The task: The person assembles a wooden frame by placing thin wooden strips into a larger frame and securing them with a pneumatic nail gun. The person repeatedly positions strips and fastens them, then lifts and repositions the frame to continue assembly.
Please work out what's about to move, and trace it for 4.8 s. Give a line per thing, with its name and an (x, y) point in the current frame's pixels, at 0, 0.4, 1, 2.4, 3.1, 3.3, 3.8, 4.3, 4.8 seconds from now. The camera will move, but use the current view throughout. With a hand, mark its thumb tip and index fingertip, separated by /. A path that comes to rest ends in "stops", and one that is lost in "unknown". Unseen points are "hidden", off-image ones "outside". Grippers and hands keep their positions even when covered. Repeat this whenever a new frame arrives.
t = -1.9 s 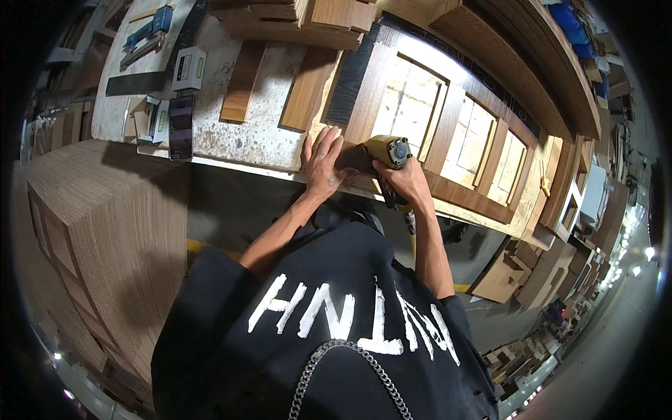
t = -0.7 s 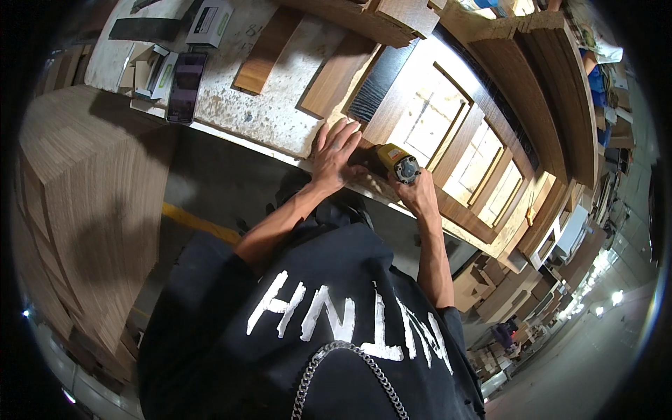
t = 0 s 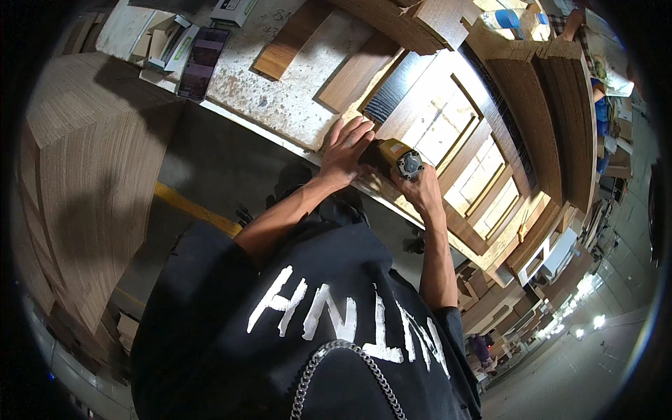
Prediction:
yellow pneumatic nail gun: (400, 162) (398, 168) (464, 253) (505, 248) stops
wooden frame with three openings: (472, 174) (472, 174) (472, 174) (460, 154) (480, 181) (506, 185) (506, 181) (483, 176) (467, 168)
left hand: (372, 169)/(374, 134) (371, 165)/(373, 130) (368, 141)/(357, 111) (430, 122)/(419, 101) (474, 118)/(457, 114) (494, 111)/(476, 101) (480, 131)/(483, 123) (401, 152)/(411, 143) (398, 173)/(381, 181)
right hand: (395, 173)/(400, 164) (397, 181)/(403, 169) (455, 253)/(451, 253) (494, 225)/(496, 217) (517, 238)/(514, 233) (525, 252)/(522, 240) (521, 242)/(524, 227) (512, 240)/(510, 225) (486, 224)/(494, 222)

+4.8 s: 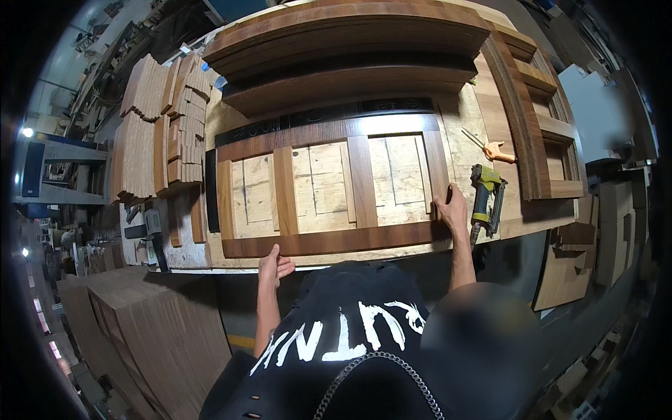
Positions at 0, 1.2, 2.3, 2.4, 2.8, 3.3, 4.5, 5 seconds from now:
yellow pneumatic nail gun: (486, 195) (486, 195) (486, 195) (486, 195) (486, 195) (486, 195) (454, 129) (454, 126)
left hand: (276, 243)/(284, 255) (283, 237)/(292, 254) (247, 227)/(232, 235) (247, 226)/(232, 234) (266, 208)/(245, 206) (374, 159)/(347, 149) stops
right hand: (437, 196)/(452, 184) (445, 184)/(462, 169) (443, 184)/(461, 166) (444, 184)/(463, 165) (439, 183)/(458, 168) (434, 188)/(448, 174) (459, 142)/(462, 140) (459, 138)/(460, 135)

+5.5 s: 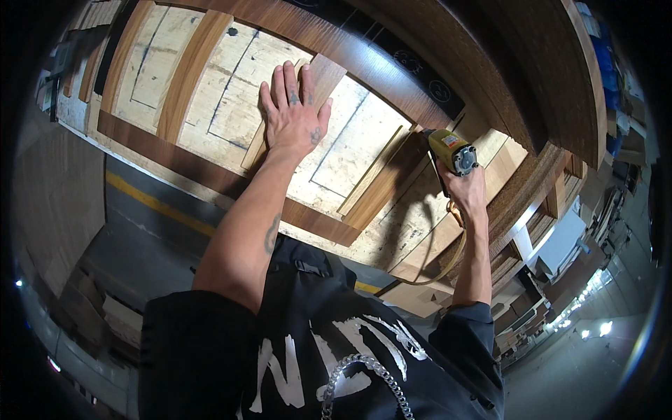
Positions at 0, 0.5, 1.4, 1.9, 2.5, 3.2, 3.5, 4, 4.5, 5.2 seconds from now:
yellow pneumatic nail gun: (450, 151) (442, 163) (367, 254) (367, 253) (363, 250) (308, 254) (295, 220) (301, 217) (307, 218) (294, 209)
right hand: (441, 165)/(446, 162) (435, 184)/(441, 175) (368, 270)/(375, 250) (370, 269)/(376, 252) (366, 265)/(371, 248) (308, 269)/(314, 252) (291, 238)/(302, 221) (304, 240)/(311, 213) (304, 236)/(316, 211) (294, 232)/(306, 203)

